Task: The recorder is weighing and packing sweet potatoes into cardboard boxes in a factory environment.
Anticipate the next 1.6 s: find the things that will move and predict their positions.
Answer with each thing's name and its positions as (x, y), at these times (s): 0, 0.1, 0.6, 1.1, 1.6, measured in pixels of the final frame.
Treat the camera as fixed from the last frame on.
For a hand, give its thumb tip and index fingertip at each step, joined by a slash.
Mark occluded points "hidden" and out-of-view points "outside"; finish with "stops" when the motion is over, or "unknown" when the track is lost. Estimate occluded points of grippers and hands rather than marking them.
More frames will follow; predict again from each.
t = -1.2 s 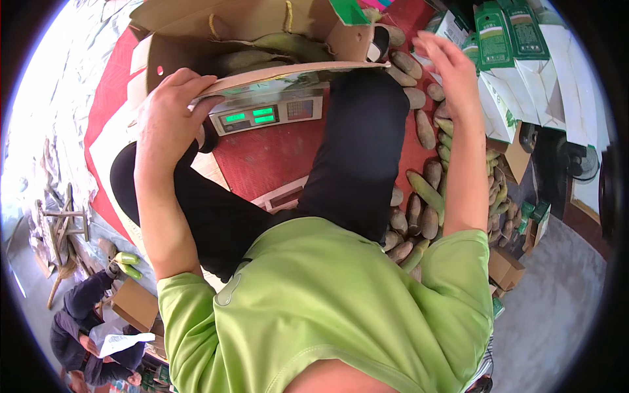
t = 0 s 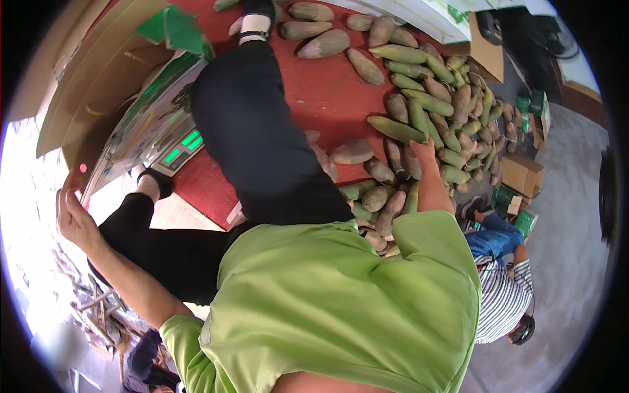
left hand: (67, 188)/(72, 171) (73, 178)/(78, 162) (82, 170)/(80, 161) (87, 176)/(83, 168) (91, 177)/(87, 170)
right hand: (412, 141)/(427, 138) (422, 145)/(434, 142) (416, 148)/(428, 145) (413, 140)/(426, 136) (407, 126)/(417, 122)

